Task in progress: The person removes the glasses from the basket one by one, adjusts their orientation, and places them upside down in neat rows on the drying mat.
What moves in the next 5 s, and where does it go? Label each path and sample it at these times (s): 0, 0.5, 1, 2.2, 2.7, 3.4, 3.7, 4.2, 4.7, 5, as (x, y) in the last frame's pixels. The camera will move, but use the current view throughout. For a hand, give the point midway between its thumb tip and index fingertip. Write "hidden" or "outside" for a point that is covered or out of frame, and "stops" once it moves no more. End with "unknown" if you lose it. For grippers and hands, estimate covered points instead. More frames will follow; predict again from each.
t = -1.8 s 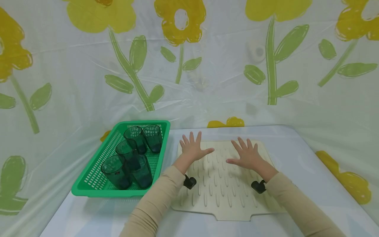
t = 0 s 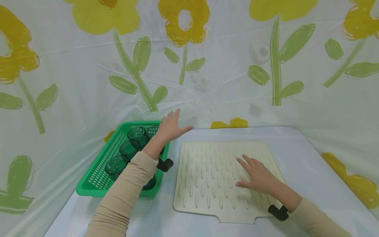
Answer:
left hand: (184, 118) (168, 120) (151, 124) (131, 137) (125, 146) (122, 158) (122, 162) (120, 162) (114, 163) (111, 160)

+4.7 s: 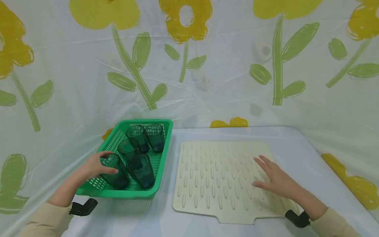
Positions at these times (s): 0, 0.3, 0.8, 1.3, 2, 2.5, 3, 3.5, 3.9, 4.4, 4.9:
dark teal drinking glass: (115, 171) (111, 168) (108, 160) (107, 153) (107, 144) (116, 140) (126, 139) (140, 138) (147, 139) (158, 139) (171, 141)
left hand: (113, 162) (109, 159) (103, 151) (102, 143) (101, 133) (110, 128) (120, 126) (133, 125) (139, 126) (148, 127) (158, 128)
right hand: (254, 171) (253, 169) (258, 166) (262, 161) (262, 155) (261, 152) (260, 151) (256, 149) (254, 148) unknown

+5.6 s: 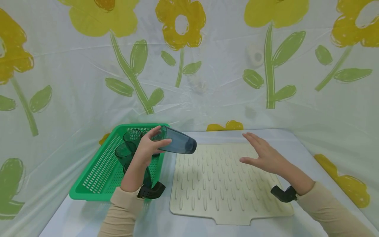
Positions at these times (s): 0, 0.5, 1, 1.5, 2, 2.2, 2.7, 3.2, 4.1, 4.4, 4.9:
dark teal drinking glass: (176, 142) (185, 143) (192, 144) (200, 147) (207, 150) (209, 151) (214, 152) stops
left hand: (163, 133) (170, 135) (177, 137) (185, 140) (190, 142) (193, 144) (197, 146) stops

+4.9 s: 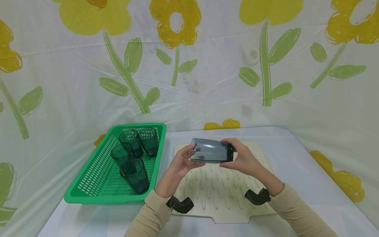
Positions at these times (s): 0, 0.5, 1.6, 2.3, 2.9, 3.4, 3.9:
dark teal drinking glass: (212, 151) (213, 151) (219, 148) (224, 146) (230, 144) (234, 142) (238, 143)
left hand: (195, 144) (196, 145) (199, 151) (197, 156) (194, 158) (193, 161) (192, 169)
right hand: (220, 154) (222, 152) (228, 143) (234, 136) (236, 133) (238, 131) (241, 132)

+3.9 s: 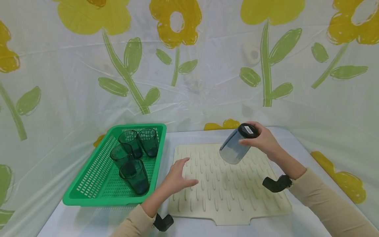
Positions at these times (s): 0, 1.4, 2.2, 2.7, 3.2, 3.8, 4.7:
dark teal drinking glass: (239, 144) (248, 143) (252, 144) stops
right hand: (241, 133) (249, 132) (253, 133) (252, 133) (253, 132) (254, 132) (256, 133)

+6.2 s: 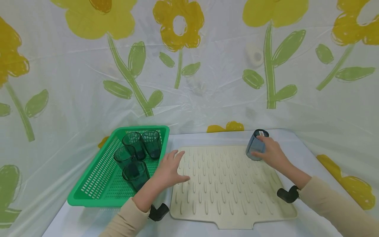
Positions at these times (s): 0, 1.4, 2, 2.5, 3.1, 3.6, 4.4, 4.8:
dark teal drinking glass: (136, 176) (136, 176) (136, 176) (136, 176) (140, 177) (137, 174) (135, 167) (134, 163)
left hand: (185, 166) (151, 167) (142, 171) (140, 174) (138, 174) (134, 171) (129, 163) (126, 159)
right hand: (254, 145) (245, 164) (242, 175) stops

